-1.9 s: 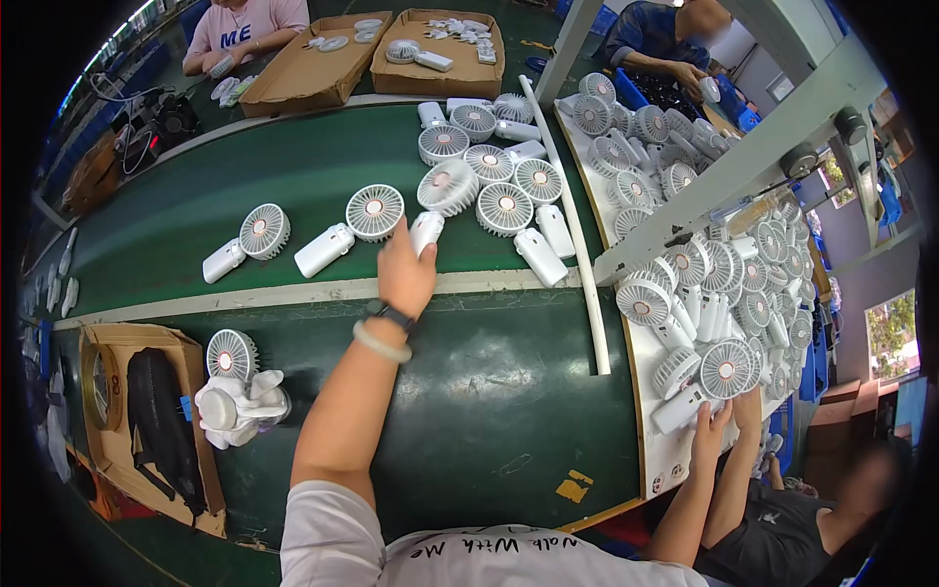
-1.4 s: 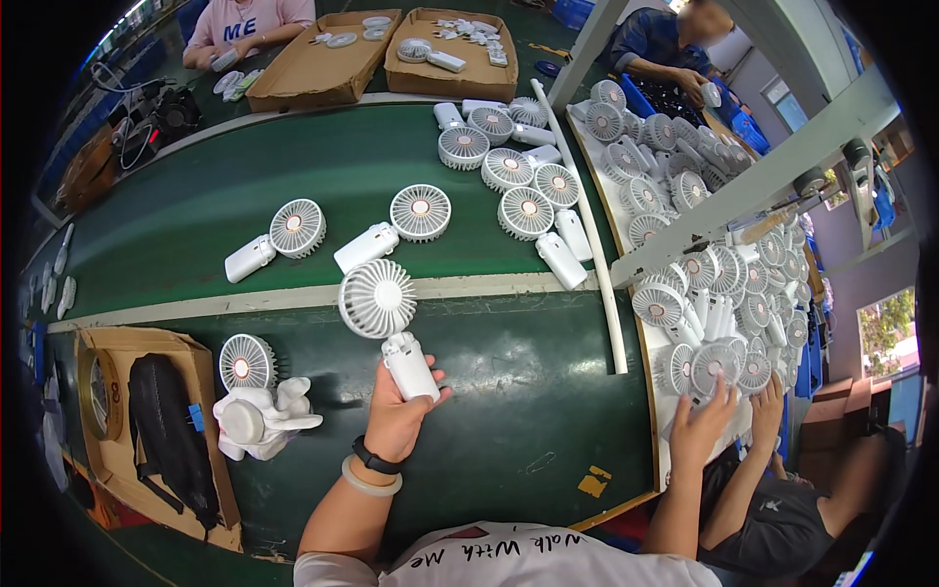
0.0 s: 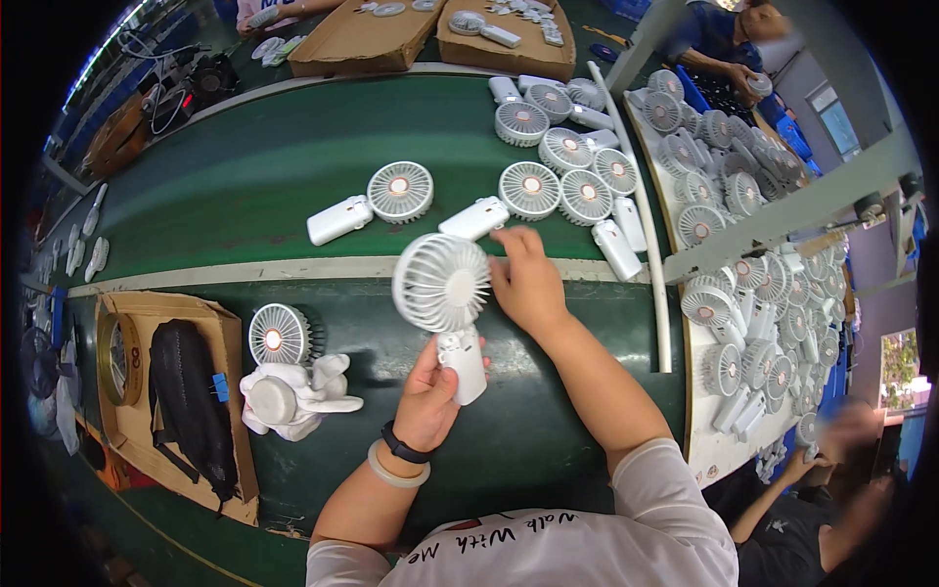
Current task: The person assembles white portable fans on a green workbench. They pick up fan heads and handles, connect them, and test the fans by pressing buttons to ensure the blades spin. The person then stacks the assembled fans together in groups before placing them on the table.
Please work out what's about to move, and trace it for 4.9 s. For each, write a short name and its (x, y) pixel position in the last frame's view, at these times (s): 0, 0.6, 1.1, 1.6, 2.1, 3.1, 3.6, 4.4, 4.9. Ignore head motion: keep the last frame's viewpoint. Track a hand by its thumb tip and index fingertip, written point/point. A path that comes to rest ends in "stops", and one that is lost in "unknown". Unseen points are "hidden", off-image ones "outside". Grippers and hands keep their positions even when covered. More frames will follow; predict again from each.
white handheld fan: (448, 308) (458, 303) (442, 330) (452, 331) (457, 332) (436, 325) (413, 334) (413, 335) (424, 345)
white handheld fan: (508, 201) (488, 179) (517, 259) (502, 269) (487, 276) (502, 286) (513, 288) (476, 311) (468, 311)
left hand: (449, 365)/(461, 327) (436, 357)/(462, 332) (471, 370)/(459, 337) (469, 374)/(460, 336) (470, 373)/(461, 336) (480, 395)/(457, 342) (475, 395)/(460, 355) (444, 401)/(464, 342) (482, 410)/(464, 351)
right hand: (492, 265)/(498, 244) (502, 222)/(525, 194) (560, 291)/(519, 290) (551, 308)/(519, 292) (534, 332)/(506, 309) (525, 320)/(503, 302) (504, 330)/(499, 301) (487, 383)/(475, 325) (481, 359)/(494, 360)

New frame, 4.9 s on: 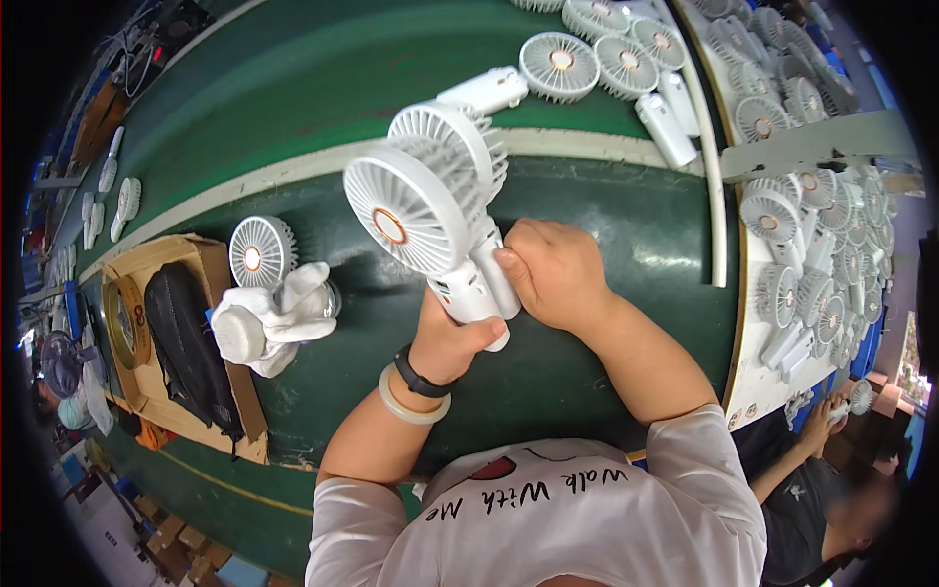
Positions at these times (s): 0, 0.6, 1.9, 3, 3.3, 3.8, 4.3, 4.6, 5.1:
white handheld fan: (425, 239) (415, 233) (395, 224) (413, 246) (436, 255) (515, 280) (584, 246) (715, 309) (787, 343)
white handheld fan: (461, 183) (436, 173) (449, 188) (467, 198) (499, 209) (584, 217) (648, 208) (727, 232) (782, 293)
white handheld fan: (530, 76) (474, 35) (558, 138) (535, 159) (615, 164) (707, 195) (691, 188) (729, 187) (770, 261)
left hand: (500, 321)/(479, 244) (488, 304)/(457, 233) (448, 317)/(462, 222) (492, 329)/(479, 222) (526, 355)/(505, 220) (601, 385)/(603, 239) (651, 358)/(637, 237) (689, 364)/(700, 293) (710, 399)/(745, 322)
right hand: (499, 254)/(516, 255) (429, 95)/(466, 62) (587, 184)/(540, 171) (530, 218)/(522, 174) (612, 227)/(607, 167) (696, 265)/(689, 201) (690, 262)/(665, 192) (707, 382)/(688, 257) (781, 388)/(750, 289)

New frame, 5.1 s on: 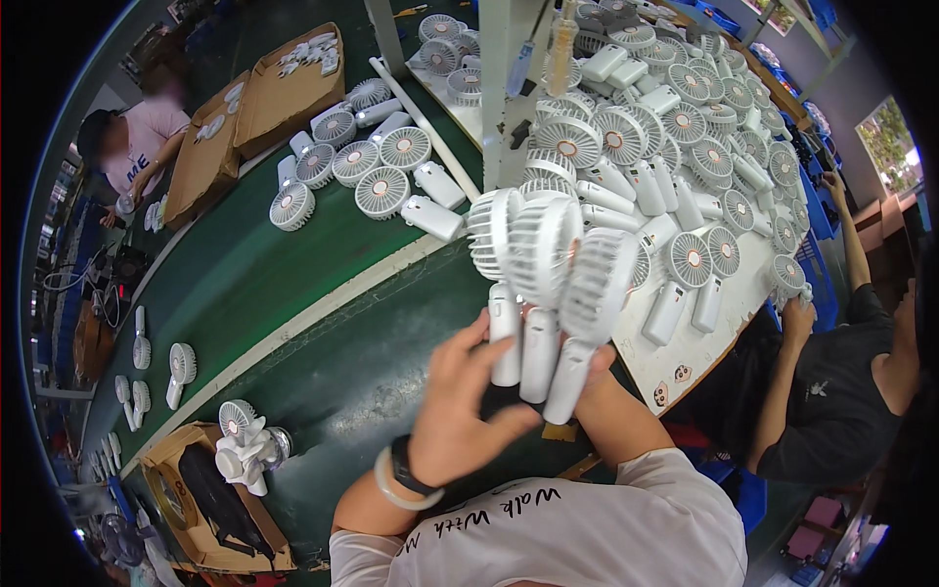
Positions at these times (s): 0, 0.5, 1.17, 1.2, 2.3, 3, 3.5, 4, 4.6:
white handheld fan: (587, 316) (607, 331) (667, 296) (674, 291) (702, 162) hidden hidden hidden hidden
white handheld fan: (543, 282) (559, 298) (625, 267) (633, 262) (690, 158) hidden hidden hidden hidden
white handheld fan: (502, 270) (518, 272) (573, 269) (582, 263) (681, 169) hidden hidden hidden hidden
white handheld fan: (399, 203) (399, 203) (380, 206) (384, 206) (371, 315) (314, 306) (310, 324) stops
white handheld fan: (291, 198) (291, 198) (291, 198) (291, 198) (291, 198) (291, 198) (291, 198) (309, 245) (374, 218)
left hand: (530, 409)/(505, 335) (530, 320)/(521, 274) (450, 232)/(440, 213) (440, 227)/(425, 206) (327, 365)/(380, 358) (335, 354)/(338, 314) (331, 351)/(325, 327) (328, 350)/(321, 326) (320, 353)/(313, 329)
right hand: (599, 361)/(518, 299) (630, 358)/(542, 273) (689, 336)/(593, 285) (698, 324)/(606, 279) (713, 154)/(694, 162) (645, 232)/(671, 177) (313, 243)/(298, 209) (277, 273)/(264, 238) (339, 259)/(318, 263)

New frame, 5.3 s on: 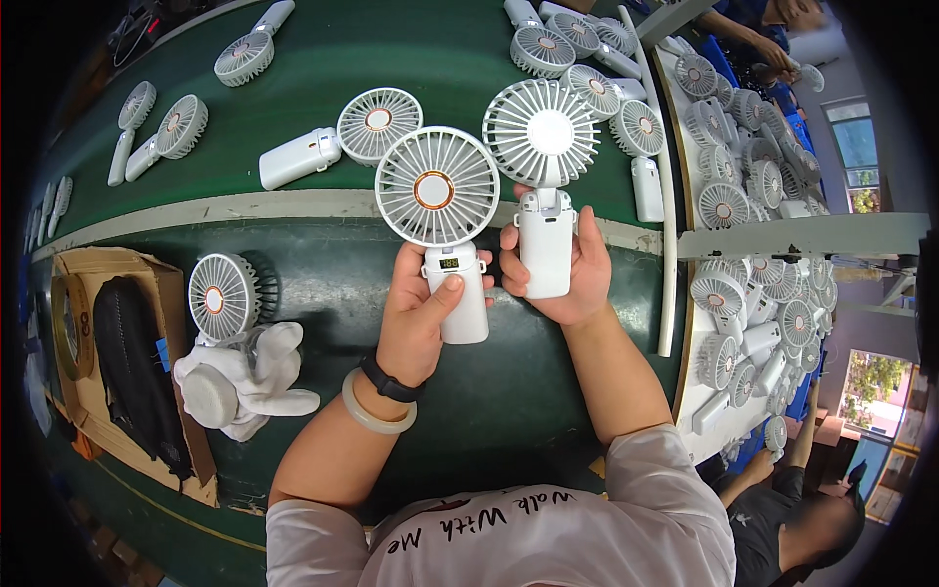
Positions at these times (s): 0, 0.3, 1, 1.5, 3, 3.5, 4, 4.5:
white handheld fan: (445, 223) (443, 218) (404, 225) (408, 228) (406, 233) (415, 243) (408, 262) (410, 262)
white handheld fan: (543, 173) (543, 183) (540, 185) (540, 186) (457, 203) (478, 221) (466, 215) (454, 210)
white handheld fan: (351, 136) (351, 136) (351, 136) (351, 136) (664, 169) (603, 179) (602, 185) (557, 190)
left hand: (458, 274)/(450, 234) (464, 277)/(440, 227) (482, 315)/(473, 277) (486, 317)/(467, 249) (477, 329)/(481, 266) (476, 355)/(497, 274) (498, 357)/(497, 274) (497, 354)/(479, 253)
right hand: (588, 205)/(518, 187) (549, 221)/(527, 201) (526, 236)/(521, 205) (525, 235)/(518, 206) (630, 210)/(570, 183) (554, 223)/(540, 194) (544, 227)/(542, 194) (515, 266)/(510, 200)

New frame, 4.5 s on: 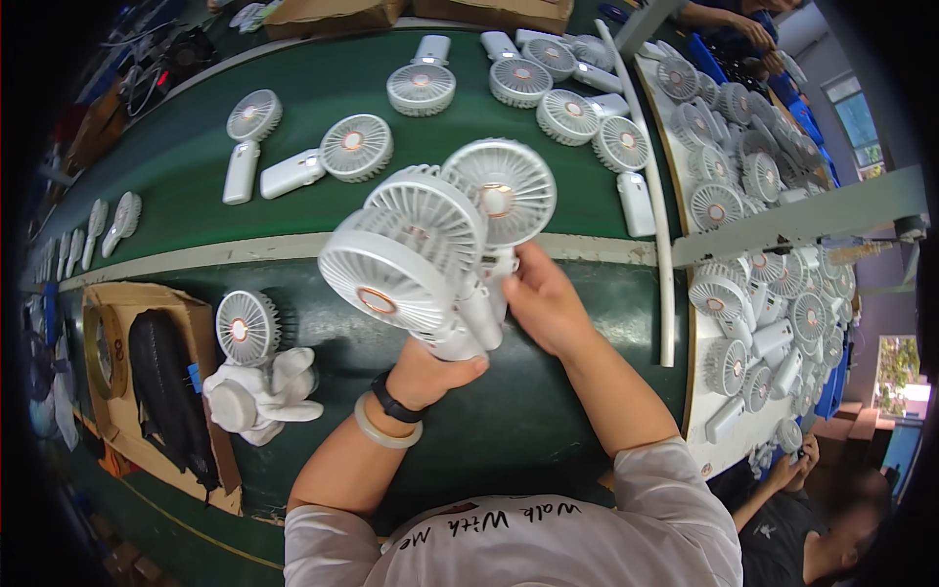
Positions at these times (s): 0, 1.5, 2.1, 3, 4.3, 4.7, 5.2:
white handheld fan: (408, 291) (602, 270) (839, 330) (821, 251) hidden hidden hidden
white handheld fan: (440, 242) (563, 238) (832, 320) (813, 246) hidden hidden hidden
white handheld fan: (497, 217) (548, 241) (827, 328) (808, 251) hidden hidden hidden
white handheld fan: (335, 157) (335, 157) (335, 157) (526, 202) (439, 253) (412, 249) (416, 233)
white handheld fan: (424, 81) (424, 81) (424, 81) (424, 81) (477, 93) outside outside
white handheld fan: (249, 135) (249, 135) (249, 135) (249, 135) (249, 135) (249, 135) (447, 106)
left hand: (489, 370)/(471, 279) (501, 367)/(516, 360) (380, 193)/(364, 133) (448, 239)/(494, 244) (492, 346)/(461, 292) (464, 338)/(463, 288) (442, 303)/(448, 262)
right hand: (499, 288)/(497, 228) (564, 337)/(539, 287) (808, 346)/(821, 335) (807, 269)/(836, 253) (468, 123)/(520, 97) outside (473, 170)/(500, 132)

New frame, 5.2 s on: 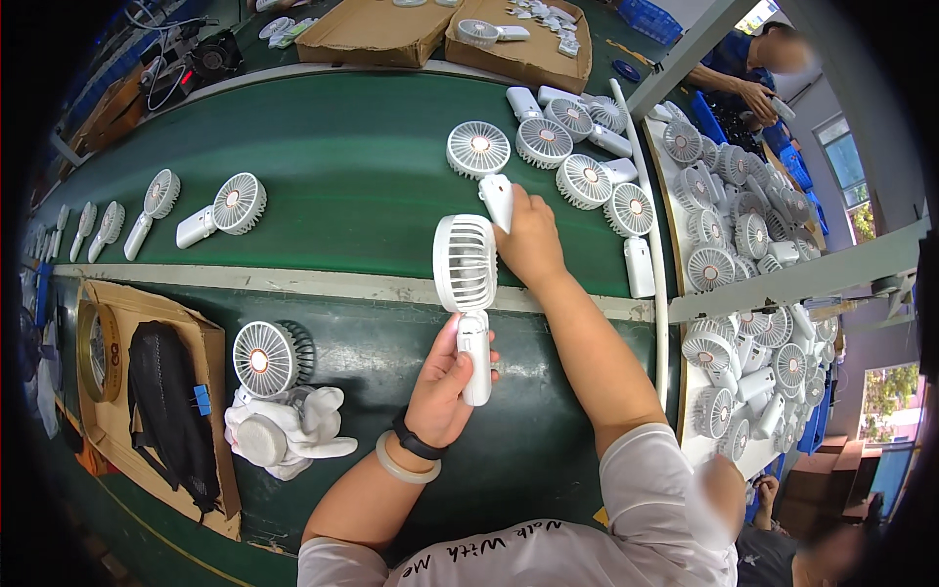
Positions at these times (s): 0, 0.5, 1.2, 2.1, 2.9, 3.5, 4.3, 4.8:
white handheld fan: (468, 296) (473, 296) (464, 315) (471, 316) (452, 305) (453, 323) (448, 320) (440, 357)
white handheld fan: (487, 170) (573, 277) (567, 286) (563, 288) (571, 292) (567, 293) (498, 309) (484, 313)
left hand: (464, 353)/(467, 314) (452, 345)/(483, 319) (484, 354)/(476, 321) (486, 360)/(479, 322) (498, 375)/(473, 334) (498, 393)/(490, 358) (501, 398)/(485, 333) (510, 409)/(496, 339)
right hand: (489, 224)/(516, 189) (561, 349)/(548, 284) (572, 343)/(545, 283) (578, 339)/(530, 299) (539, 330)/(528, 296) (533, 331)/(530, 296) (511, 352)/(499, 325) (522, 221)/(547, 175)

